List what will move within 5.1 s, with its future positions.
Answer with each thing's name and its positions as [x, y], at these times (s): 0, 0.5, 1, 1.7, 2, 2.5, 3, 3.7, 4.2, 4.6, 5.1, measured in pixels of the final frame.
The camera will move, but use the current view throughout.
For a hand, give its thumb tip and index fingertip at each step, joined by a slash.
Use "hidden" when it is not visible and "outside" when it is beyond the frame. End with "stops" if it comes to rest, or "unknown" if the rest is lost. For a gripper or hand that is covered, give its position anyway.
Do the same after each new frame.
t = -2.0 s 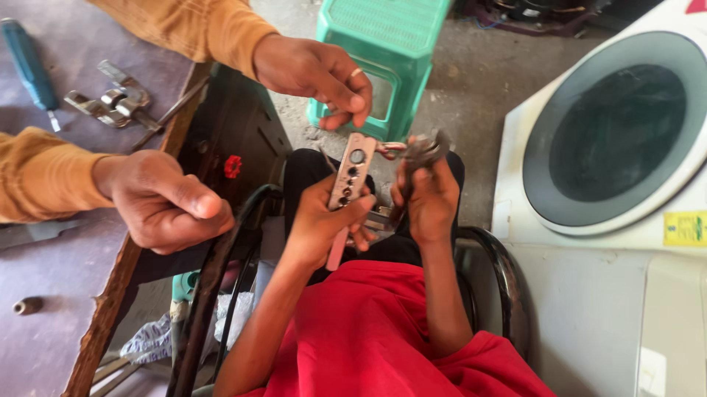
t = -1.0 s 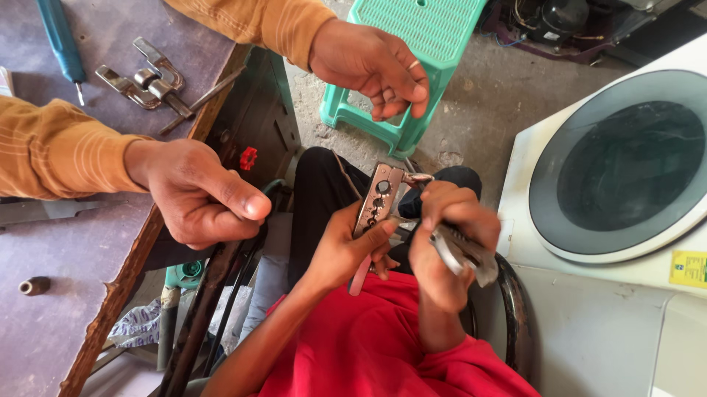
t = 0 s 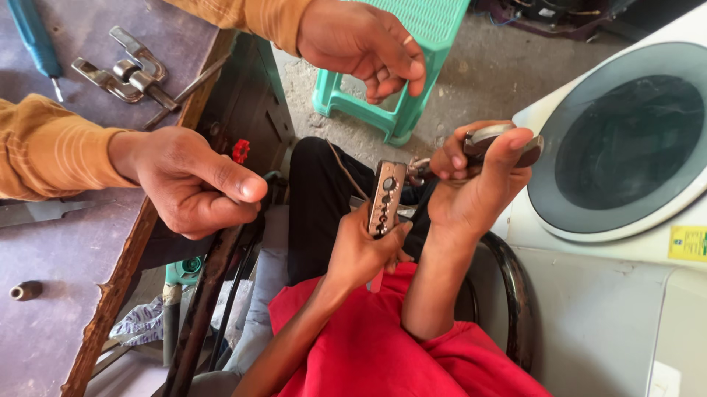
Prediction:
metal flaring bar with holes and wing nuts: [383, 214] [369, 187] [369, 169] [361, 167] [368, 168] [355, 167] [363, 170] [364, 173] [366, 174] [367, 180] [356, 177]
adjustable wrench: [477, 154] [465, 214] [379, 244] [367, 248] [391, 286] [416, 237] [408, 239] [405, 235] [400, 231] [391, 239] [393, 238]
left hand: [407, 227]/[395, 227] [376, 174]/[370, 182] [372, 145]/[369, 164] [362, 146]/[365, 159] [367, 148]/[369, 161] [354, 145]/[359, 153] [362, 149]/[368, 159] [365, 152]/[368, 162] [365, 154]/[368, 167] [366, 161]/[370, 170] [355, 158]/[361, 168]
right hand: [528, 143]/[480, 140] [500, 204]/[483, 187] [390, 229]/[369, 232] [378, 242]/[357, 242] [392, 272]/[401, 215] [424, 235]/[408, 209] [420, 222]/[412, 199] [409, 228]/[397, 215] [390, 236]/[406, 206] [396, 208]/[385, 204] [363, 241]/[372, 220]

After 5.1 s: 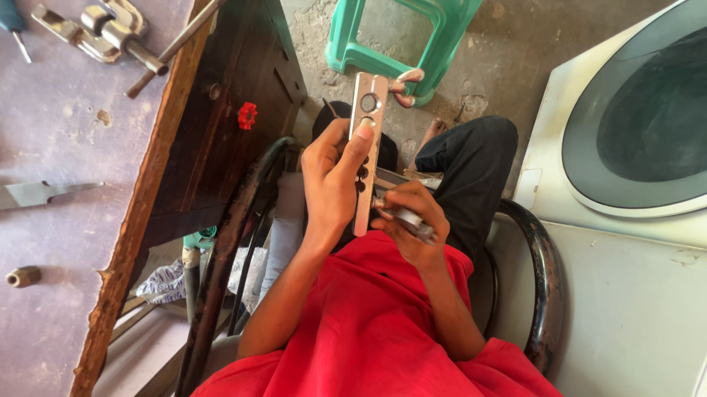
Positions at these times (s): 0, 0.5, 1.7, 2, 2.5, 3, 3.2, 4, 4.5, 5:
metal flaring bar with holes and wing nuts: [366, 152] [381, 162] [372, 159] [374, 158] [381, 157] [368, 153] [376, 159] [372, 153] [370, 170] [374, 162]
adjustable wrench: [409, 221] [420, 200] [407, 219] [406, 209] [418, 219] [414, 216] [406, 221] [413, 234] [397, 243] [413, 228]
left hand: [365, 129]/[372, 141] [381, 140]/[385, 151] [370, 134]/[377, 150] [373, 135]/[378, 154] [381, 136]/[385, 149] [367, 129]/[371, 150] [378, 135]/[381, 155] [372, 125]/[375, 151] [377, 144]/[369, 174] [374, 138]/[376, 162]
right hand: [374, 224]/[385, 201] [409, 191]/[398, 194] [390, 237]/[388, 198] [411, 210]/[389, 200] [415, 217]/[412, 192] [380, 208]/[393, 193] [382, 207]/[396, 186] [376, 225]/[397, 211] [359, 226]/[384, 217] [397, 231]/[407, 207]

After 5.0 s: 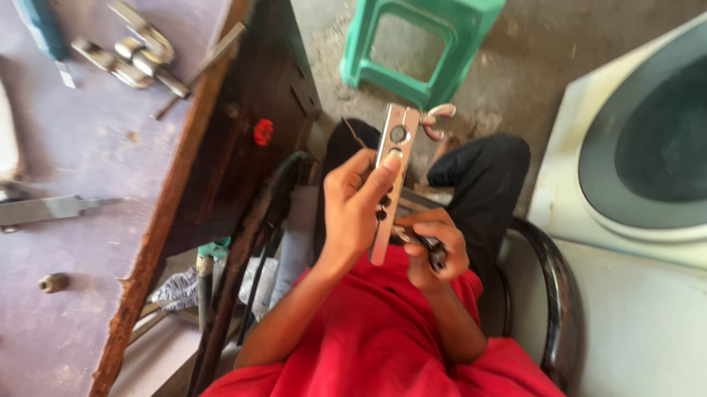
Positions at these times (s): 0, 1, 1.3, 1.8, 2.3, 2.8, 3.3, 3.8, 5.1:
metal flaring bar with holes and wing nuts: [390, 182] [380, 139] [354, 125] [341, 134] [345, 150] [343, 149] [324, 148] [326, 153] [345, 166]
adjustable wrench: [426, 246] [387, 281] [361, 288] [403, 153] [407, 127] [382, 181] [399, 211] [410, 180] [402, 124]
left hand: [391, 160]/[392, 182] [380, 105]/[387, 132] [353, 88]/[362, 120] [340, 99]/[350, 130] [348, 117]/[353, 145] [344, 118]/[355, 134] [323, 117]/[333, 136] [324, 123]/[339, 134] [348, 137]/[359, 154]
right hand: [411, 248]/[421, 226] [405, 227]/[398, 222] [356, 265]/[352, 257] [400, 162]/[395, 124] [404, 164]/[367, 172] [388, 196]/[367, 166] [398, 190]/[388, 164] [401, 190]/[391, 151] [391, 182]/[366, 194]

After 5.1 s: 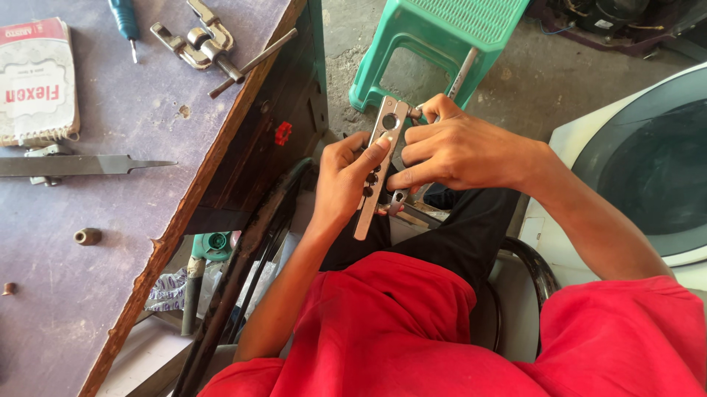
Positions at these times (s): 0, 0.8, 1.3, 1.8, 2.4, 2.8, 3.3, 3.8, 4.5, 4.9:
metal flaring bar with holes and wing nuts: [377, 165] [377, 178] [375, 177] [360, 169] [385, 144] [361, 143] [351, 146] [357, 151] [373, 147] [373, 149]
adjustable wrench: [432, 132] [426, 137] [435, 145] [381, 194] [391, 261] [400, 266] [417, 180] [408, 152] [381, 217] [371, 255]
left hand: [384, 139]/[389, 156] [385, 151]/[385, 174] [378, 153]/[382, 173] [360, 145]/[370, 154] [383, 122]/[388, 129] [357, 115]/[369, 126] [349, 116]/[362, 137] [358, 122]/[367, 141] [378, 125]/[380, 147] [378, 128]/[384, 136]
right hand: [417, 182]/[395, 191] [409, 204]/[400, 194] [412, 190]/[401, 191] [388, 202]/[369, 196] [414, 217]/[383, 211] [403, 233]/[372, 228] [423, 178]/[410, 174] [395, 182]/[379, 180] [386, 219]/[375, 222] [384, 217]/[376, 237]

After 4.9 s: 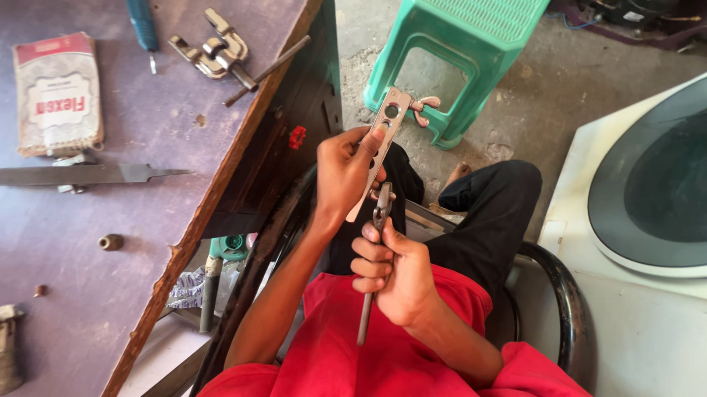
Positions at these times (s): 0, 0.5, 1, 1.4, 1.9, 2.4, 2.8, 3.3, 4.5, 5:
metal flaring bar with holes and wing nuts: [376, 152] [375, 156] [362, 151] [362, 155] [365, 158] [386, 148] [389, 143] [373, 155] [327, 171] [315, 163]
adjustable wrench: [373, 259] [402, 266] [436, 166] [428, 133] [395, 182] [400, 206] [401, 206] [398, 188] [112, 84] [148, 113]
flat metal file: [72, 174] [72, 174] [72, 174] [72, 174] [72, 174] [72, 174] [72, 174] [72, 174] [72, 174] [32, 161]
left hand: [380, 131]/[387, 138] [376, 134]/[382, 138] [364, 125]/[375, 139] [365, 131]/[373, 143] [368, 132]/[378, 144] [389, 124]/[396, 142] [388, 120]/[398, 145] [353, 126]/[380, 150] [320, 153]/[343, 160] [306, 146]/[345, 146]
right hand: [387, 221]/[378, 240] [404, 211]/[402, 227] [440, 176]/[437, 162] [416, 166]/[406, 154] [402, 183]/[386, 176] [406, 197]/[390, 184] [402, 216]/[391, 212] [403, 196]/[393, 191] [83, 101]/[70, 88] [111, 188]/[52, 148]

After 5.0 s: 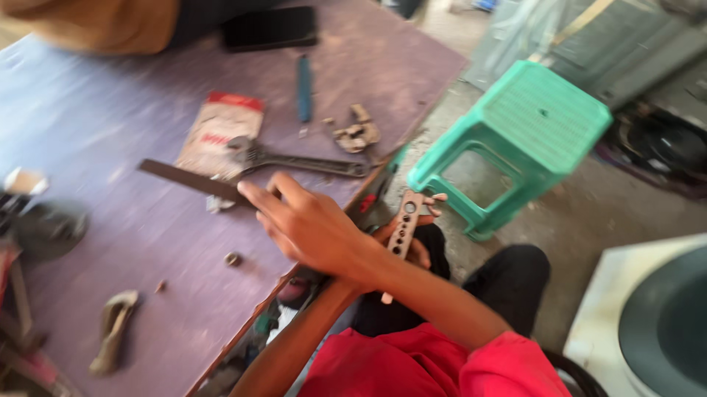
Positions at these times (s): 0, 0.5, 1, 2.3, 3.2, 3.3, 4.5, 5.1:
metal flaring bar with holes and wing nuts: [402, 238] [460, 224] [531, 221] [476, 252] [452, 256] [453, 255] [457, 257] [453, 252]
flat metal file: [208, 184] [593, 302] [611, 341] [503, 300] [461, 273] [461, 270] [463, 265] [463, 278]
left hand: [400, 223]/[430, 231] [458, 194]/[502, 209] [543, 202]/[572, 210] [477, 222]/[518, 235] [446, 235]/[460, 261] [445, 233]/[461, 259] [447, 238]/[463, 238] [447, 232]/[454, 242]
right hand: [263, 222]/[242, 184] [575, 326]/[604, 302] [594, 371]/[620, 355] [496, 334]/[514, 311] [460, 303]/[464, 276] [460, 300]/[464, 273] [461, 294]/[463, 266] [458, 307]/[460, 272]

